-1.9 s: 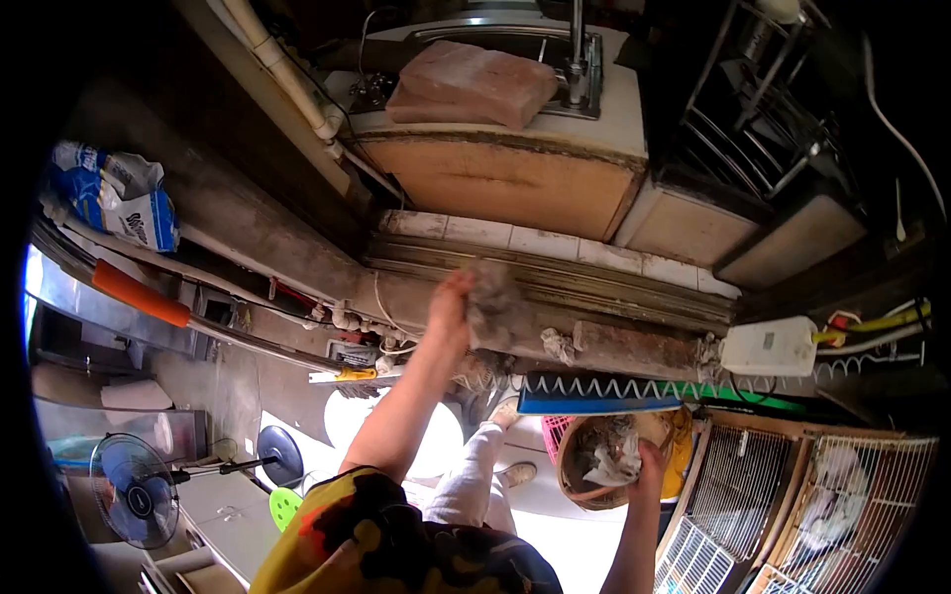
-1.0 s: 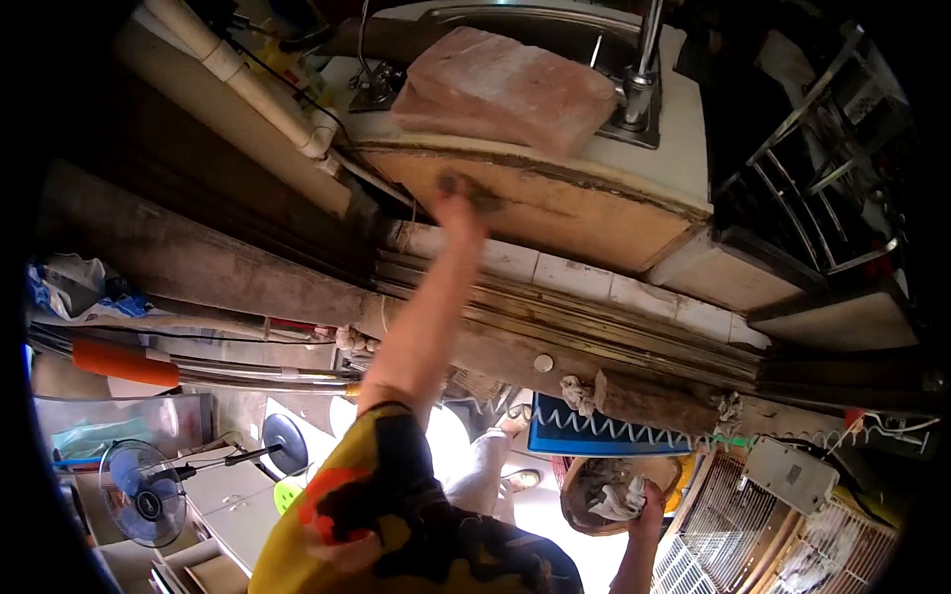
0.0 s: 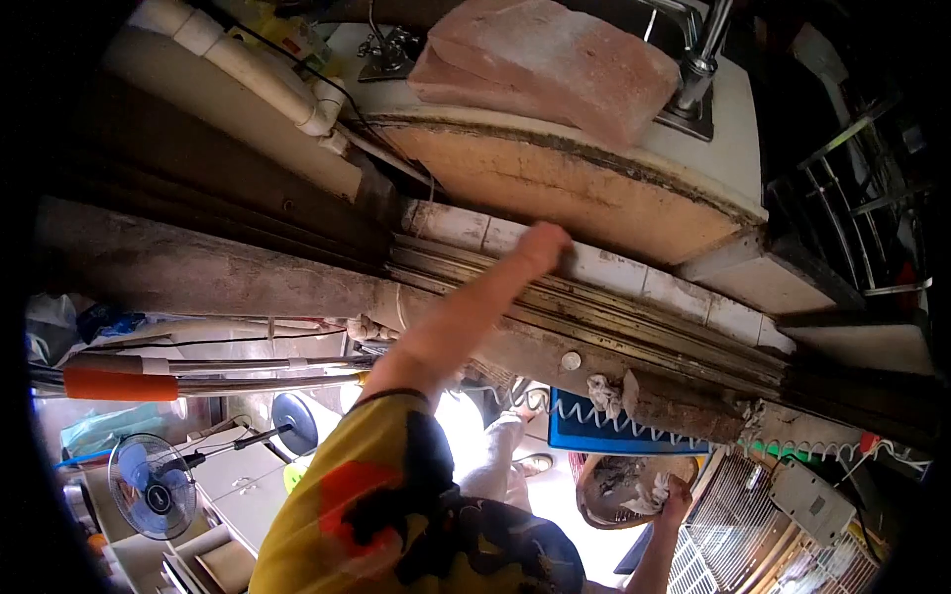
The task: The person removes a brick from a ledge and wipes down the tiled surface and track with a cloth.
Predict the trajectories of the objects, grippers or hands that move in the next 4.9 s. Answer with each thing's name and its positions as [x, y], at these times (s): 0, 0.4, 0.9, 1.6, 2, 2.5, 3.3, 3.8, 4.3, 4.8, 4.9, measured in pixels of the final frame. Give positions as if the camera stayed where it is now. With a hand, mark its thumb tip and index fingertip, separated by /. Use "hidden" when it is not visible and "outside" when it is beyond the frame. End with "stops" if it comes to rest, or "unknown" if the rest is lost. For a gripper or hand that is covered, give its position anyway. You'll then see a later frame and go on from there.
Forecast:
dirty gray cloth: [566, 255] [505, 236] [482, 217] hidden hidden [415, 331] [429, 223] [471, 233] [577, 274] [461, 191] [468, 203]
left hand: [549, 252]/[564, 246] [491, 240]/[503, 225] [474, 222]/[480, 206] [414, 216]/[414, 218] [420, 217]/[420, 220] [407, 333]/[411, 315] [417, 231]/[421, 217] [452, 232]/[474, 222] [560, 272]/[573, 270] [453, 197]/[455, 191] [459, 204]/[458, 203]
right hand: [672, 481]/[671, 480] [685, 499]/[684, 496] [685, 486]/[685, 492] [687, 486]/[687, 492] [689, 488]/[689, 490] [686, 487]/[690, 489] [687, 487]/[688, 487] [687, 486]/[687, 489] [683, 490]/[683, 495] stops

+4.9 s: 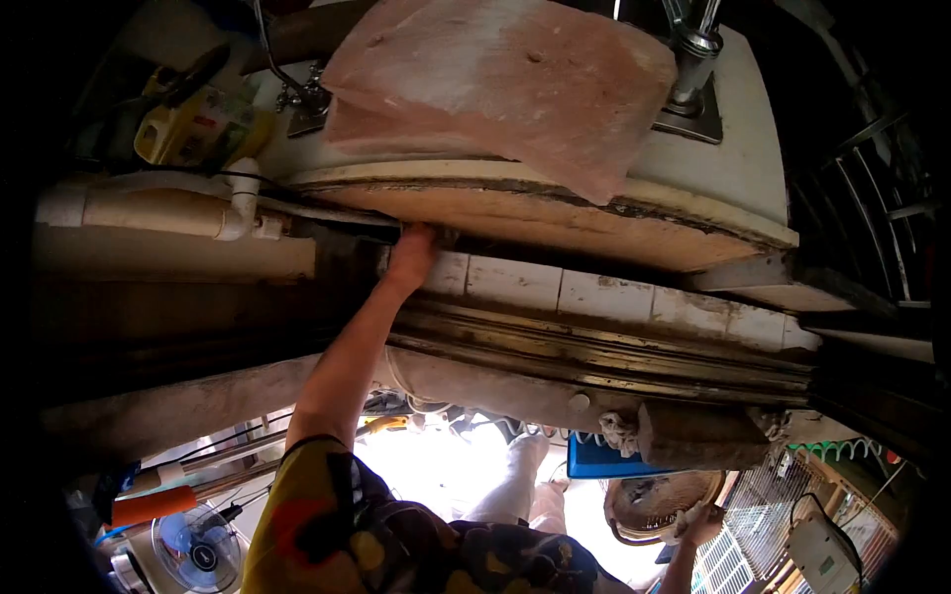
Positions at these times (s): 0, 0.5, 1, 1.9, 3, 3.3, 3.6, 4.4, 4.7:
dirty gray cloth: [444, 238] [634, 268] [645, 271] [663, 276] [391, 273] hidden hidden hidden hidden
left hand: [434, 241]/[434, 239] [641, 266]/[627, 266] [660, 280]/[633, 284] [658, 281]/[650, 276] [427, 253]/[428, 228] [432, 243]/[434, 224] [450, 249]/[451, 238] [461, 248]/[453, 238] [474, 246]/[463, 237]

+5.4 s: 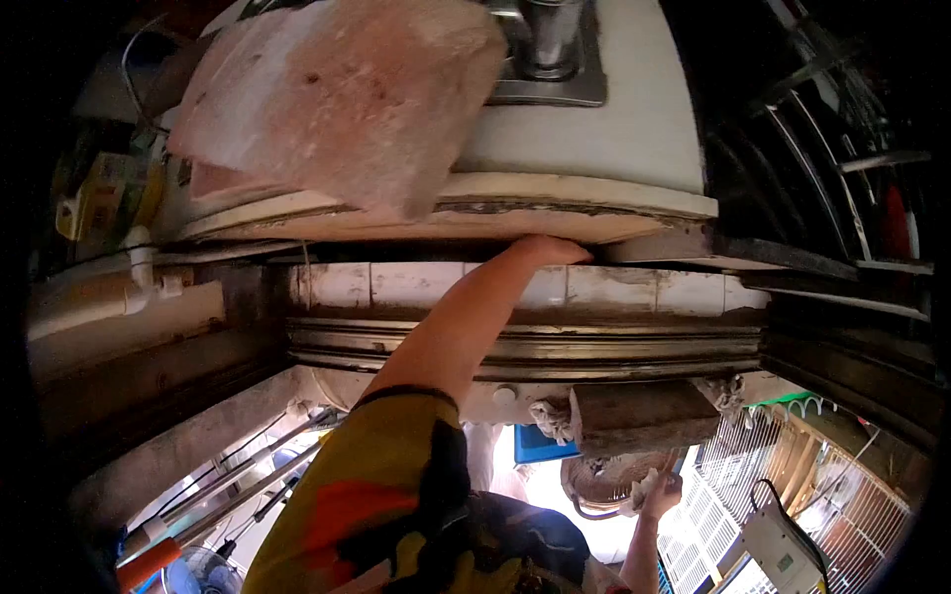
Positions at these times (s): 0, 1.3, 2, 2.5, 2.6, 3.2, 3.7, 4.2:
dirty gray cloth: hidden hidden hidden hidden hidden [653, 274] [622, 305] [388, 277]

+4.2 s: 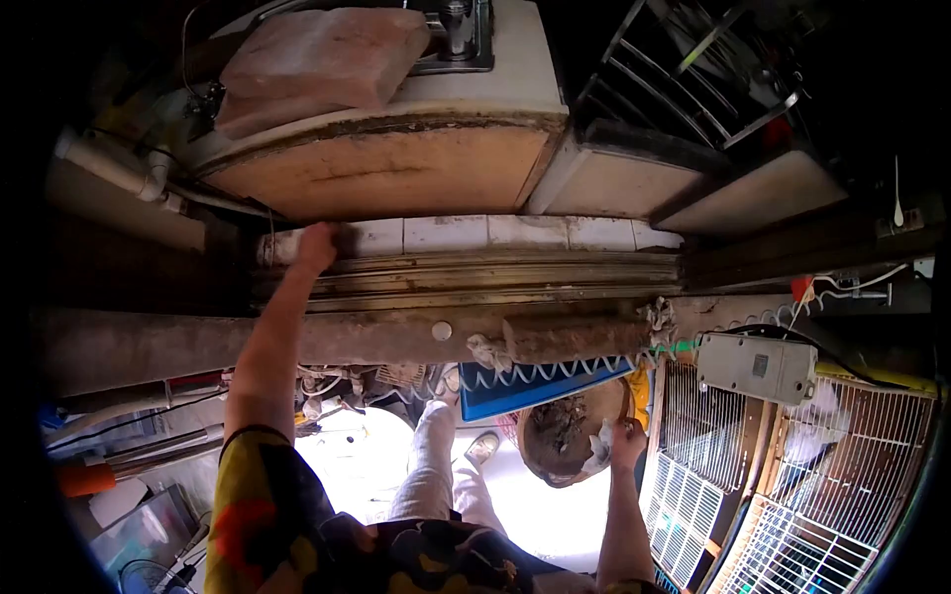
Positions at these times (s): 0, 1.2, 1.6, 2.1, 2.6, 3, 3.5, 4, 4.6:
dirty gray cloth: [343, 238] [585, 232] [576, 225] [625, 216] [598, 231] [635, 223] [626, 238] [592, 237] [548, 237]
left hand: [326, 247]/[339, 233] [573, 233]/[583, 227] [547, 232]/[558, 227] [605, 226]/[613, 223] [578, 236]/[588, 231] [618, 232]/[621, 229] [608, 243]/[611, 239] [664, 247]/[671, 247] [519, 245]/[536, 246]

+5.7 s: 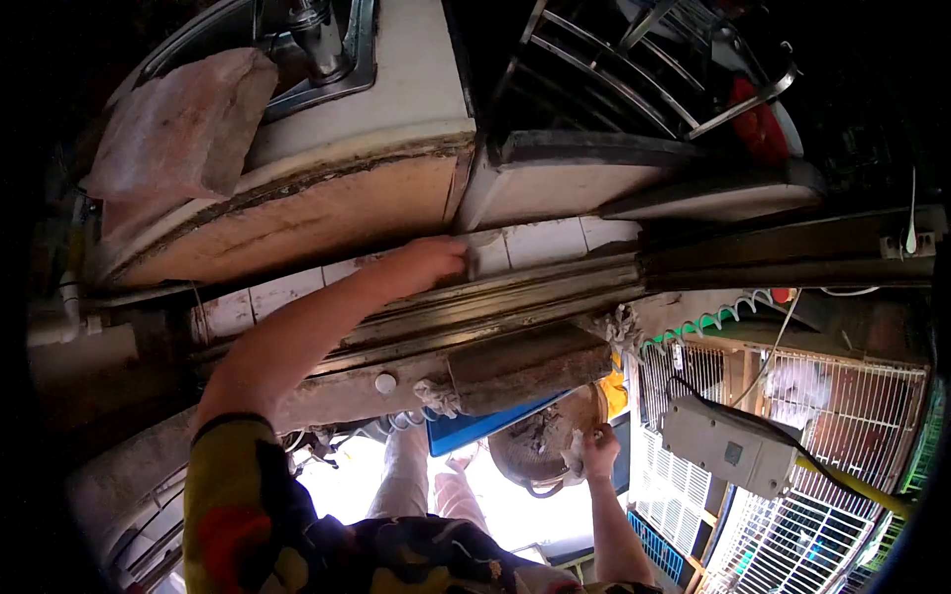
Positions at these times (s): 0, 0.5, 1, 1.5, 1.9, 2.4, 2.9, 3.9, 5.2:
dirty gray cloth: [465, 264] [572, 218] [516, 223] [559, 221] [583, 230] [332, 272] [368, 256] [355, 261] [368, 268]
crumpled white rag: [575, 450] [576, 449] [571, 453] [570, 451] [573, 453] [576, 453] [576, 456] [519, 430] [546, 305]
left hand: [449, 270]/[464, 262] [546, 240]/[552, 235] [489, 249]/[495, 240] [587, 239]/[591, 232] [561, 249]/[567, 245] [331, 283]/[338, 277] [355, 258]/[362, 250] [339, 266]/[345, 258] [346, 257]/[349, 254]
right hand: [589, 433]/[593, 427] [591, 432]/[593, 427] [589, 434]/[591, 428] [585, 432]/[589, 425] [587, 433]/[592, 426] [593, 431]/[593, 426] [591, 432]/[592, 429] [540, 403]/[547, 388] [551, 270]/[575, 263]

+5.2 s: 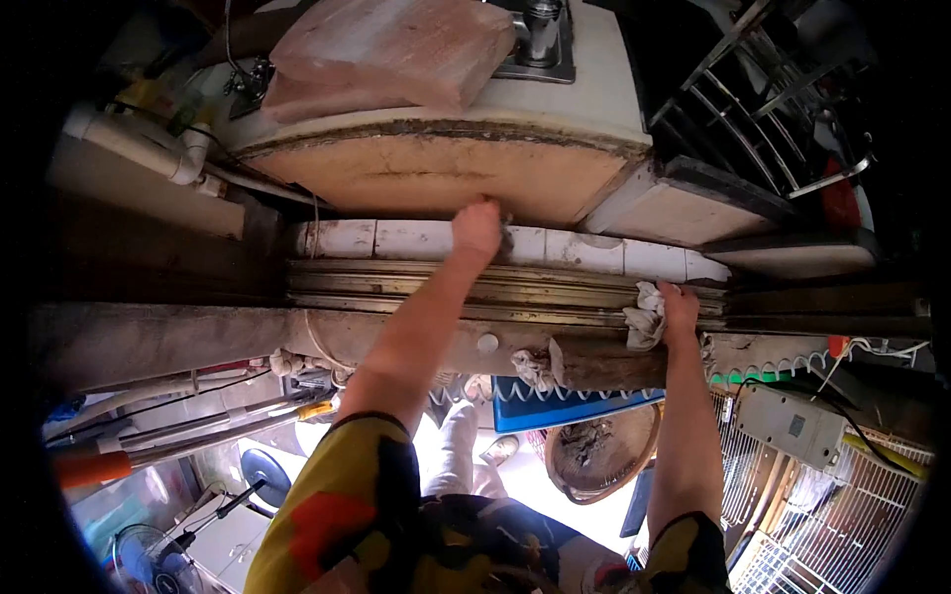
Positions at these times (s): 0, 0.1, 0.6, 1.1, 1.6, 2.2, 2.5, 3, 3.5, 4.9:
dirty gray cloth: [504, 236] [470, 234] [546, 213] [616, 252] [505, 243] [555, 246] [393, 226] [439, 233] [437, 236] [457, 243]
left hand: [487, 220]/[490, 219] [452, 224]/[457, 219] [520, 210]/[516, 198] [587, 261]/[607, 261] [487, 251]/[497, 253] [531, 257]/[546, 257] [373, 242]/[387, 231] [429, 239]/[432, 223] [421, 235]/[421, 229] [443, 250]/[447, 244]

